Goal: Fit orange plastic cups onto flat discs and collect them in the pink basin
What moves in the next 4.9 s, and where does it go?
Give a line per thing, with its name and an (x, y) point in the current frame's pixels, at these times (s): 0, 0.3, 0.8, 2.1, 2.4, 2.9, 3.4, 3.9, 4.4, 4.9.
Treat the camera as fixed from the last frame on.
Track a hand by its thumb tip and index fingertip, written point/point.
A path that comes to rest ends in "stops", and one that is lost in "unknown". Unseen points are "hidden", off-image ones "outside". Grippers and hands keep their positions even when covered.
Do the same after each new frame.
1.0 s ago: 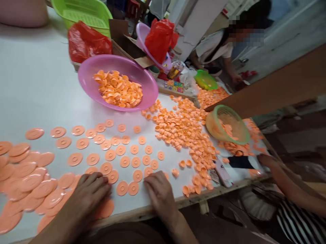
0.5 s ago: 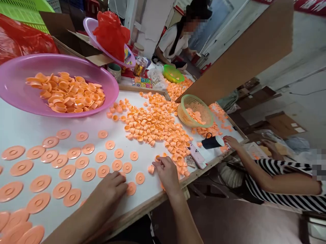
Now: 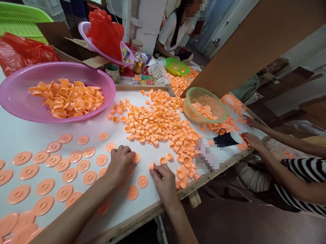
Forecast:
small orange plastic cup: (152, 166) (138, 156) hidden (134, 171) (130, 165) hidden hidden hidden hidden hidden
flat orange plastic disc: (136, 158) (134, 158) hidden (133, 167) (130, 161) hidden hidden hidden hidden hidden
small orange plastic cup: (163, 161) (163, 161) (163, 161) (163, 161) (163, 161) (163, 161) (137, 152) (113, 145) (113, 144) hidden
left hand: (132, 160)/(134, 159) (133, 159)/(134, 160) (135, 153)/(139, 156) (134, 174)/(137, 165) (129, 164)/(133, 159) (75, 96)/(73, 101) (95, 133)/(98, 133) (107, 148)/(109, 150) (109, 145)/(109, 148) (60, 97)/(61, 94)
right hand: (152, 168)/(151, 170) (143, 158)/(138, 162) (141, 159)/(134, 162) (142, 174)/(135, 166) (131, 162)/(129, 161) (174, 161)/(174, 165) (139, 150)/(137, 152) (115, 145)/(114, 146) (114, 144)/(112, 146) (131, 140)/(126, 139)

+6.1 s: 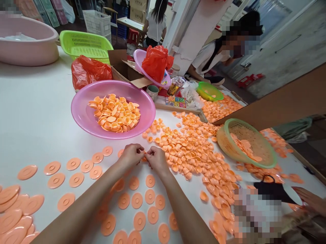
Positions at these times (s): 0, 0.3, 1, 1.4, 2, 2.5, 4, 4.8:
small orange plastic cup: hidden hidden (142, 145) (137, 154) (133, 155) (133, 153) hidden hidden
flat orange plastic disc: (121, 154) (121, 154) (123, 154) (134, 155) (132, 156) (132, 154) hidden hidden
left hand: (142, 155)/(145, 153) (143, 156)/(145, 155) (121, 150)/(123, 151) (133, 159)/(134, 158) (127, 157)/(134, 150) (129, 155)/(131, 154) (149, 180)/(152, 182) (144, 177)/(147, 180)
right hand: (147, 155)/(148, 157) (147, 155)/(145, 157) (144, 144)/(143, 145) (138, 154)/(137, 154) (136, 154)/(134, 154) (134, 152)/(132, 152) (156, 180)/(155, 184) (154, 180)/(153, 183)

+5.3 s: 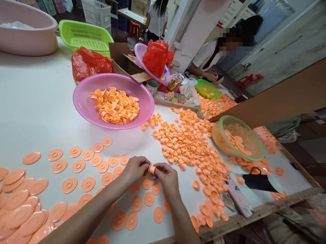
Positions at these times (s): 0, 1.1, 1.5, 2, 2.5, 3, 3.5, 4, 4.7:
small orange plastic cup: (152, 169) (129, 128) hidden hidden hidden hidden hidden hidden hidden
flat orange plastic disc: (150, 168) (128, 125) hidden hidden hidden hidden hidden hidden hidden
small orange plastic cup: hidden hidden (145, 136) (156, 159) (145, 158) (145, 159) (148, 160) (150, 169) hidden
flat orange plastic disc: (124, 159) (124, 159) (124, 158) (144, 158) (143, 158) (143, 161) (147, 156) (148, 165) hidden
left hand: (148, 166)/(151, 168) (131, 130)/(128, 124) (121, 153)/(125, 154) (142, 161)/(143, 161) (143, 159)/(145, 157) (143, 156)/(143, 158) (149, 163)/(149, 157) (148, 173)/(150, 164) (132, 162)/(138, 160)
right hand: (153, 167)/(154, 167) (148, 148)/(146, 142) (143, 137)/(143, 134) (157, 157)/(155, 155) (147, 157)/(149, 160) (148, 157)/(147, 158) (151, 162)/(150, 164) (154, 172)/(150, 166) (175, 160)/(174, 159)

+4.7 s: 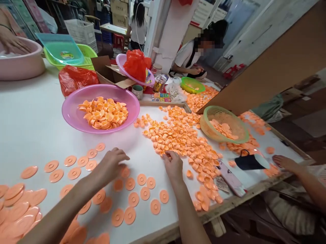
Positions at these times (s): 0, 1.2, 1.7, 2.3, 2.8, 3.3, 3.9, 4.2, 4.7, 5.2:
small orange plastic cup: (164, 155) (137, 160) (137, 161) hidden hidden hidden hidden hidden hidden hidden
flat orange plastic disc: (125, 171) (135, 163) (136, 164) hidden hidden hidden hidden hidden hidden hidden
small orange plastic cup: hidden hidden hidden (156, 156) (149, 163) (142, 162) (142, 155) hidden hidden hidden
flat orange plastic disc: hidden hidden hidden hidden (144, 165) (140, 163) (141, 156) hidden hidden hidden
small orange plastic cup: hidden hidden hidden hidden hidden hidden hidden (156, 150) (143, 160) (139, 157)
left hand: (122, 162)/(128, 159) (134, 161)/(137, 161) (135, 162)/(134, 165) (96, 147)/(98, 147) (140, 167)/(143, 165) (141, 165)/(142, 166) (134, 150)/(136, 155) (105, 131)/(107, 133) (133, 158)/(134, 162) (137, 157)/(139, 156)
right hand: (164, 155)/(164, 154) (141, 161)/(141, 163) (142, 159)/(140, 162) (156, 153)/(156, 152) (149, 160)/(149, 160) (146, 162)/(146, 164) (154, 152)/(151, 153) (158, 149)/(155, 149) (146, 157)/(146, 158) (143, 157)/(143, 159)

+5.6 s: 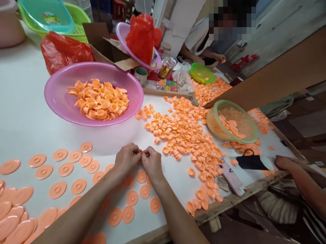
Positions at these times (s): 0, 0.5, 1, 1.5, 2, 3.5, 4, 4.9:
small orange plastic cup: (142, 152) (142, 156) (116, 135) hidden hidden hidden hidden hidden
flat orange plastic disc: (140, 154) (140, 157) (119, 132) hidden hidden hidden hidden hidden
small orange plastic cup: hidden hidden (160, 156) (160, 183) (155, 178) hidden hidden hidden
small orange plastic cup: hidden hidden hidden hidden hidden hidden (179, 153) (148, 166)
flat orange plastic disc: hidden hidden hidden hidden hidden (140, 178) (145, 170) (146, 168)
left hand: (139, 153)/(141, 156) (140, 153)/(140, 155) (117, 131)/(115, 128) (144, 179)/(148, 179) (148, 179)/(152, 182) (122, 117)/(117, 115) (143, 175)/(148, 171) (142, 164)/(143, 168)
right hand: (145, 153)/(144, 155) (161, 151)/(157, 148) (162, 153)/(162, 155) (160, 179)/(160, 181) (157, 179)/(156, 185) (185, 158)/(179, 152) (181, 155)/(177, 151) (150, 166)/(150, 170)

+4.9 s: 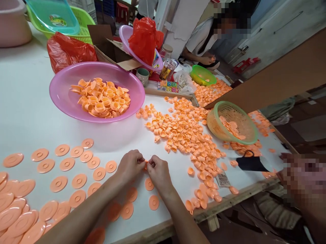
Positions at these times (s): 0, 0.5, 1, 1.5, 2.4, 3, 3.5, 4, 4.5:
small orange plastic cup: (147, 163) (137, 140) hidden hidden hidden hidden hidden hidden hidden
flat orange plastic disc: (145, 165) (136, 140) hidden hidden hidden hidden hidden hidden hidden
small orange plastic cup: hidden (157, 138) (135, 176) (138, 172) (137, 168) hidden hidden hidden hidden
flat orange plastic disc: hidden (128, 179) (130, 176) (134, 174) (136, 170) hidden hidden hidden hidden
small orange plastic cup: hidden hidden hidden hidden hidden (134, 151) (131, 159) (130, 157) hidden
flat orange plastic disc: hidden hidden hidden hidden hidden (109, 166) (129, 160) (129, 158) hidden
left hand: (141, 161)/(142, 165) (132, 137)/(131, 140) (125, 174)/(128, 176) (128, 172)/(130, 175) (134, 169)/(133, 176) (104, 163)/(111, 160) (128, 162)/(130, 162) (126, 159)/(124, 165) (112, 108)/(108, 99)
right hand: (149, 163)/(149, 167) (161, 142)/(155, 139) (139, 172)/(139, 174) (139, 170)/(141, 172) (139, 170)/(140, 176) (137, 148)/(136, 150) (133, 159)/(134, 161) (131, 158)/(130, 163) (168, 147)/(167, 145)

